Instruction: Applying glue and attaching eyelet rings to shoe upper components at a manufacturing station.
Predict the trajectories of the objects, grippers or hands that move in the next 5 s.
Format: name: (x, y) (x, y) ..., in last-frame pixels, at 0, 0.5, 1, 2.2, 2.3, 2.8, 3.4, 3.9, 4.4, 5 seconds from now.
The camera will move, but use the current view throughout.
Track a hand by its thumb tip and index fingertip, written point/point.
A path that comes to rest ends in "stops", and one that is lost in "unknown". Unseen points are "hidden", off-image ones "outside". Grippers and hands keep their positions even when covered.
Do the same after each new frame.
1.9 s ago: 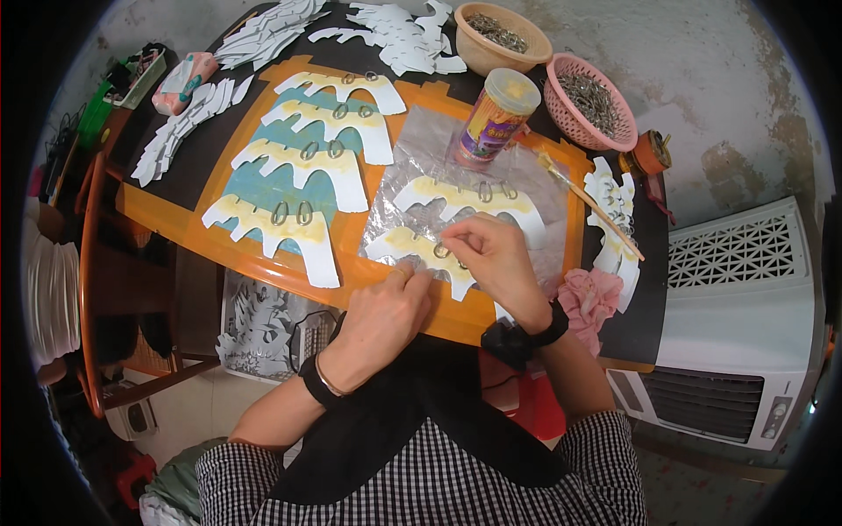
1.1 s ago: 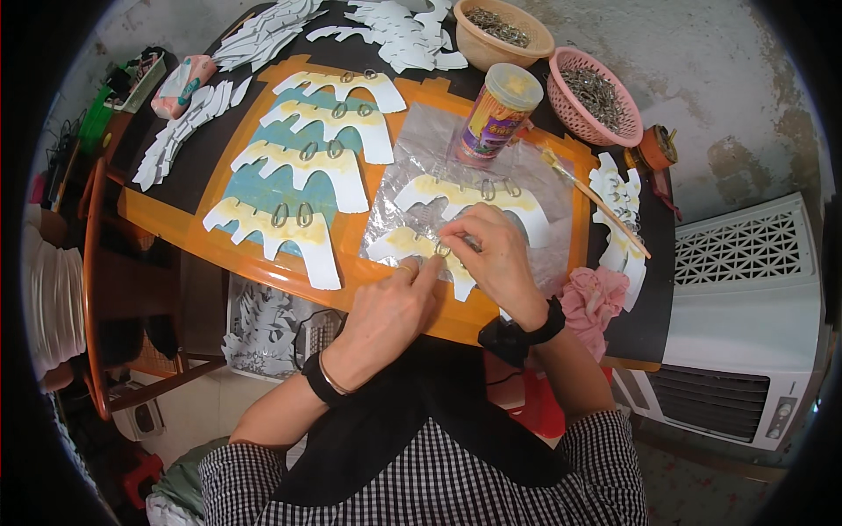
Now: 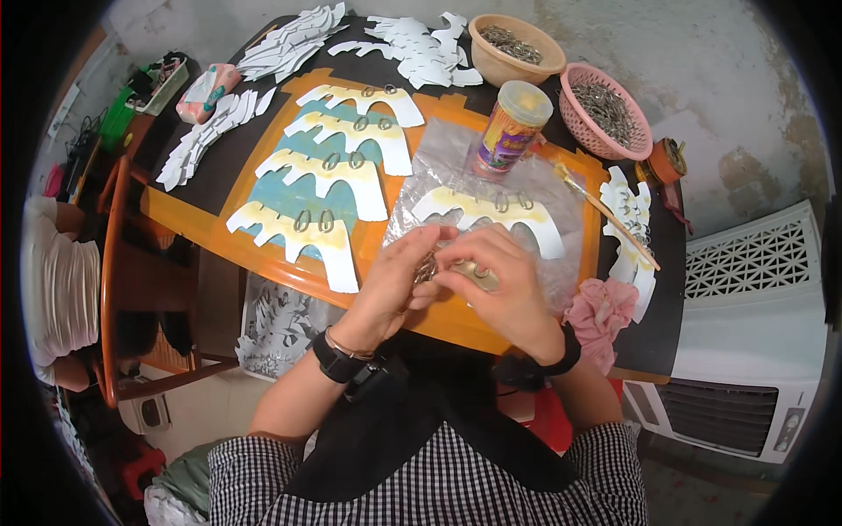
bunch of metal rings: (425, 270) (426, 273) (421, 278) (393, 284) hidden hidden hidden hidden (420, 266) (444, 275)
oval metal eyelet ring: hidden (442, 265) (432, 270) (444, 243) (443, 240) (435, 248) (434, 246) (434, 244) hidden hidden
left hand: (433, 229)/(452, 234) (434, 240)/(446, 261) (426, 245)/(437, 266) (417, 270)/(424, 266) (409, 268)/(413, 257) (413, 277)/(418, 256) (417, 282)/(421, 258) (412, 233)/(423, 220) (417, 212)/(445, 247) (451, 232)/(473, 266)
right hand: (448, 272)/(451, 255) (450, 273)/(456, 259) (444, 274)/(446, 265) (454, 242)/(450, 238) (453, 235)/(451, 233) (441, 239)/(442, 235) (442, 238)/(442, 232) (444, 235)/(443, 224) (444, 260)/(436, 248) (482, 239)/(479, 233)

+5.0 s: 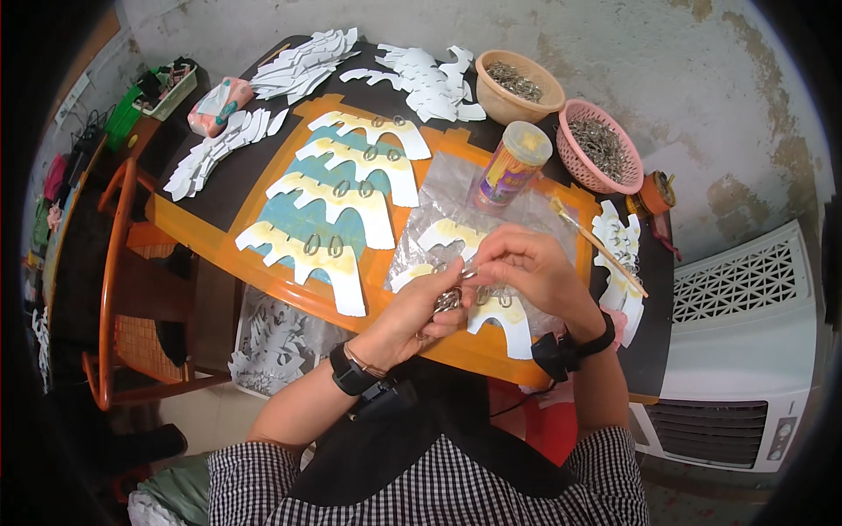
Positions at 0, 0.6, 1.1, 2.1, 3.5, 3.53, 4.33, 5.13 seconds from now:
bunch of metal rings: (447, 301) hidden hidden hidden (443, 245) (444, 245) hidden hidden
oval metal eyelet ring: (468, 274) (474, 233) (471, 235) (470, 234) hidden hidden hidden hidden
oval metal eyelet ring: hidden hidden hidden hidden (450, 239) (451, 239) (451, 219) (452, 226)
left hand: (455, 262)/(475, 294) (461, 267)/(467, 257) (459, 265)/(454, 260) (452, 259)/(464, 243) (455, 211)/(469, 227) (458, 212)/(471, 228) (459, 231)/(454, 250) (430, 244)/(442, 240)
right hand: (485, 269)/(481, 263) (480, 225)/(478, 222) (475, 227)/(476, 225) (478, 231)/(478, 229) (466, 236)/(464, 228) (464, 238)/(463, 230) (465, 214)/(462, 210) (458, 216)/(464, 215)

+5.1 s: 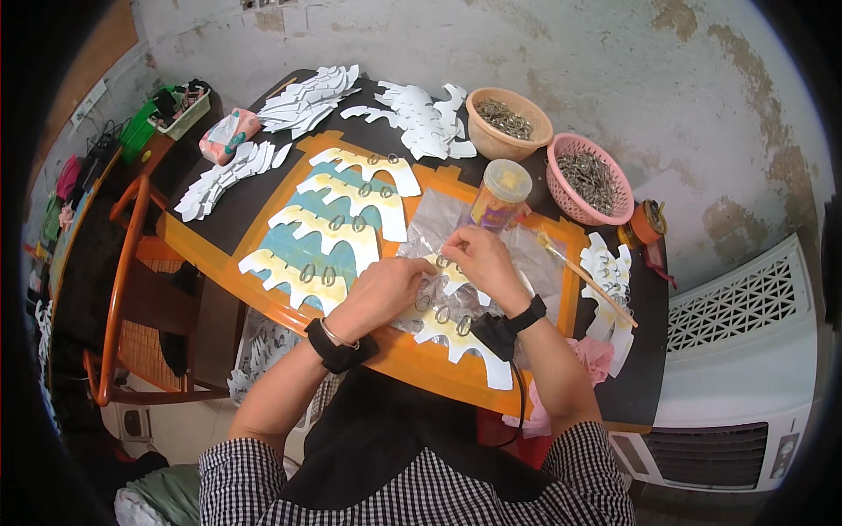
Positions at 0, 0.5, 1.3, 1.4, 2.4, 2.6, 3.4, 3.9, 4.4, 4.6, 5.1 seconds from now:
bunch of metal rings: hidden hidden (406, 269) (404, 272) hidden hidden hidden hidden (262, 285) (260, 286) hidden
oval metal eyelet ring: hidden hidden hidden (411, 265) (295, 266) stops
oval metal eyelet ring: hidden hidden hidden hidden hidden hidden hidden hidden hidden (276, 273) (282, 251)
left hand: (418, 278)/(430, 274) (421, 279)/(436, 272) (413, 236)/(427, 234) (407, 237)/(423, 237) (257, 284)/(268, 273) (266, 290)/(271, 274) (281, 292)/(291, 276) (263, 261)/(271, 240) (265, 261)/(287, 248) (263, 265)/(282, 252) (246, 277)/(261, 268)
right hand: (446, 252)/(453, 250) (444, 255)/(453, 252) (439, 259)/(435, 250) (427, 264)/(423, 254) (306, 258)/(312, 256) (306, 259)/(312, 258) (310, 258)/(319, 258) (299, 255)/(300, 251) (281, 266)/(285, 262) (279, 268)/(283, 265) (283, 249)/(290, 243)

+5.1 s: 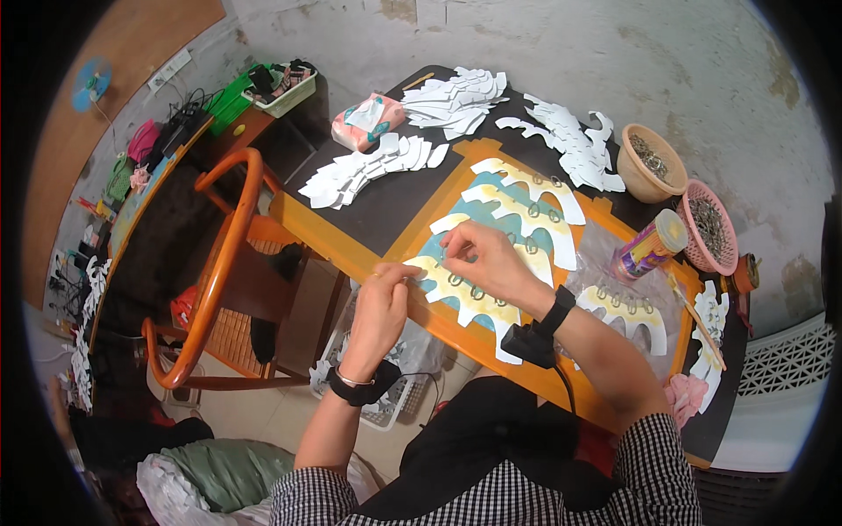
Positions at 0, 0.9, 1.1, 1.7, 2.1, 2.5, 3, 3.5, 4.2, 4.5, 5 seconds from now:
bunch of metal rings: hidden hidden hidden hidden hidden (409, 288) (437, 277) hidden hidden hidden hidden
oval metal eyelet ring: hidden hidden hidden hidden hidden hidden (459, 252) (493, 227) stops
left hand: (397, 282)/(414, 273) (414, 292)/(424, 275) (415, 292)/(426, 275) (415, 290)/(432, 273) (416, 289)/(430, 273) (412, 254)/(414, 227) (446, 245)/(467, 245) (426, 240)/(440, 232) (462, 256)/(482, 243) (466, 250)/(479, 244) (471, 242)/(486, 238)
right hand: (449, 259)/(457, 253) (447, 255)/(442, 250) (443, 256)/(445, 252) (446, 258)/(447, 257) (444, 260)/(452, 256) (439, 254)/(437, 247) (467, 246)/(466, 248) (501, 219)/(502, 219) (493, 224)/(496, 223) (492, 224)/(500, 218) (517, 222)/(514, 217)

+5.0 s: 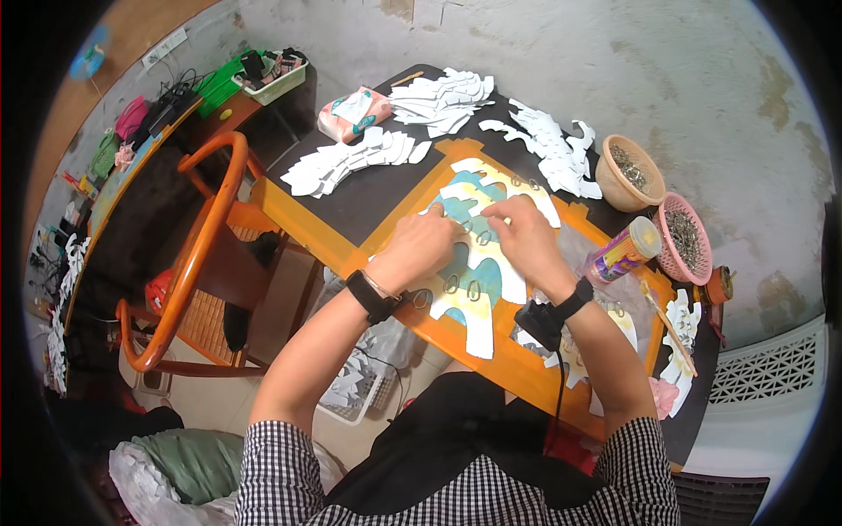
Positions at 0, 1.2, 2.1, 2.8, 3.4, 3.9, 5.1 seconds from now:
oval metal eyelet ring: (422, 299) (412, 257) (446, 214) (446, 216) (442, 217) hidden (463, 227)
oval metal eyelet ring: hidden hidden hidden hidden hidden (441, 215) (485, 187)
left hand: (446, 237)/(461, 235) (398, 229)/(410, 226) (409, 236)/(428, 227) (417, 232)/(439, 220) (415, 224)/(436, 207) (446, 188)/(454, 187) (479, 194)/(484, 207)
right hand: (493, 221)/(490, 215) (422, 292)/(426, 288) (447, 203)/(450, 200) (450, 209)/(453, 207) (454, 206)/(452, 201) (444, 216)/(446, 215) (488, 187)/(489, 191)

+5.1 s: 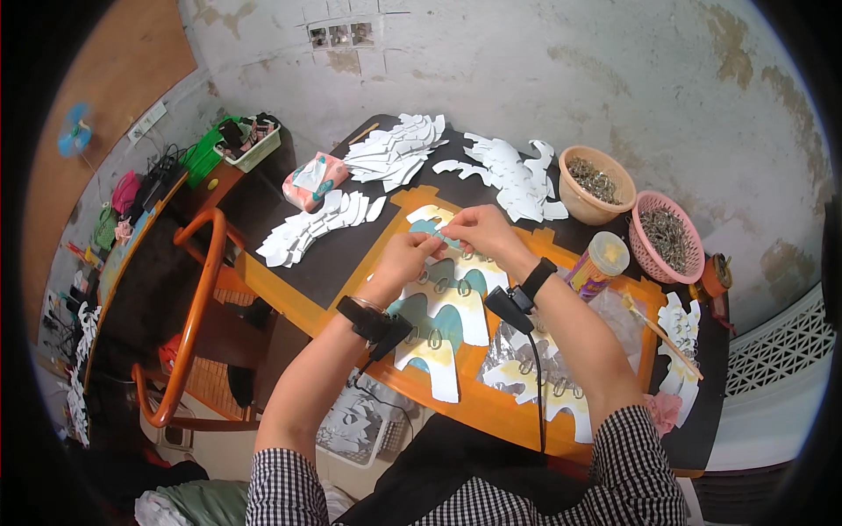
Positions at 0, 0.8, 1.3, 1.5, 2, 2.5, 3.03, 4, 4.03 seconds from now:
oval metal eyelet ring: (439, 233) (449, 248) stops
oval metal eyelet ring: hidden hidden hidden hidden hidden (416, 236) (434, 224) (432, 236) (432, 236)
left hand: (435, 241)/(444, 251) (427, 266)/(441, 257) (429, 265)/(444, 256) (427, 264)/(444, 255) (427, 221)/(430, 214) (415, 214)/(436, 220) (397, 254)/(418, 247) (408, 256)/(429, 245) (409, 256)/(430, 245)
right hand: (444, 231)/(447, 234) (457, 238)/(462, 236) (455, 240)/(460, 237) (454, 239)/(458, 239) (445, 228)/(445, 225) (420, 236)/(420, 239) (437, 226)/(444, 223) (436, 231)/(434, 229) (437, 231)/(434, 229)

